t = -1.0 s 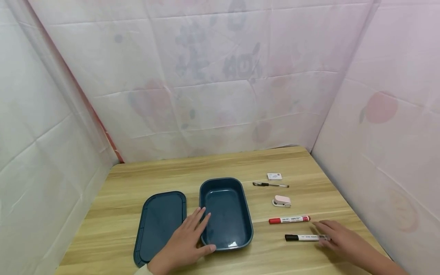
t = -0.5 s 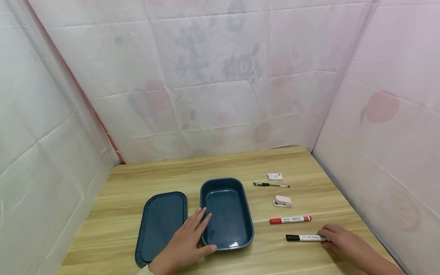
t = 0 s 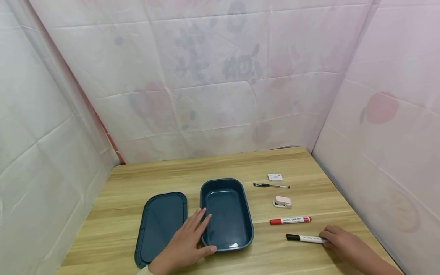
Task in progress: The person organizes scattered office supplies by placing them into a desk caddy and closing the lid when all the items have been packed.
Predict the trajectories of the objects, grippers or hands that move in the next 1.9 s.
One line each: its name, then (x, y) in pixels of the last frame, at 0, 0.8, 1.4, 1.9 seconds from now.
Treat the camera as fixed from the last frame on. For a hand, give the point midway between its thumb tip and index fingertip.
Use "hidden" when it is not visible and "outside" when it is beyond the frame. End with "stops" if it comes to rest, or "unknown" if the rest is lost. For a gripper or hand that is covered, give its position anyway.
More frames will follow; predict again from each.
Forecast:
black-capped white marker: (307, 239) (306, 228) (293, 214) (277, 203)
right hand: (325, 245) (329, 235) (313, 221) (297, 208)

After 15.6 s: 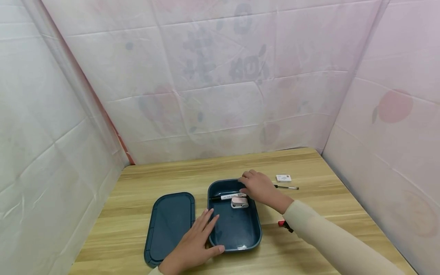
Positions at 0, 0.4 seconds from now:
right hand: (244, 188) (256, 183)

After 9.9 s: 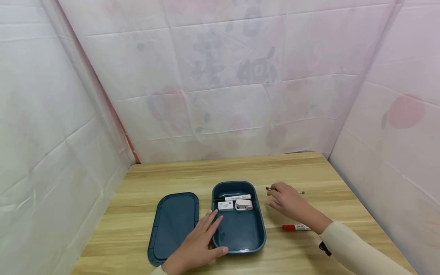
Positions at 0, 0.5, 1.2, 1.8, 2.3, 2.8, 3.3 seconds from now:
red-capped white marker: (302, 227) (302, 227) (302, 227) (305, 227) (304, 227) (301, 224) (300, 210)
right hand: (273, 201) (291, 215) (310, 227) (319, 232) (323, 231) (322, 231) (320, 220)

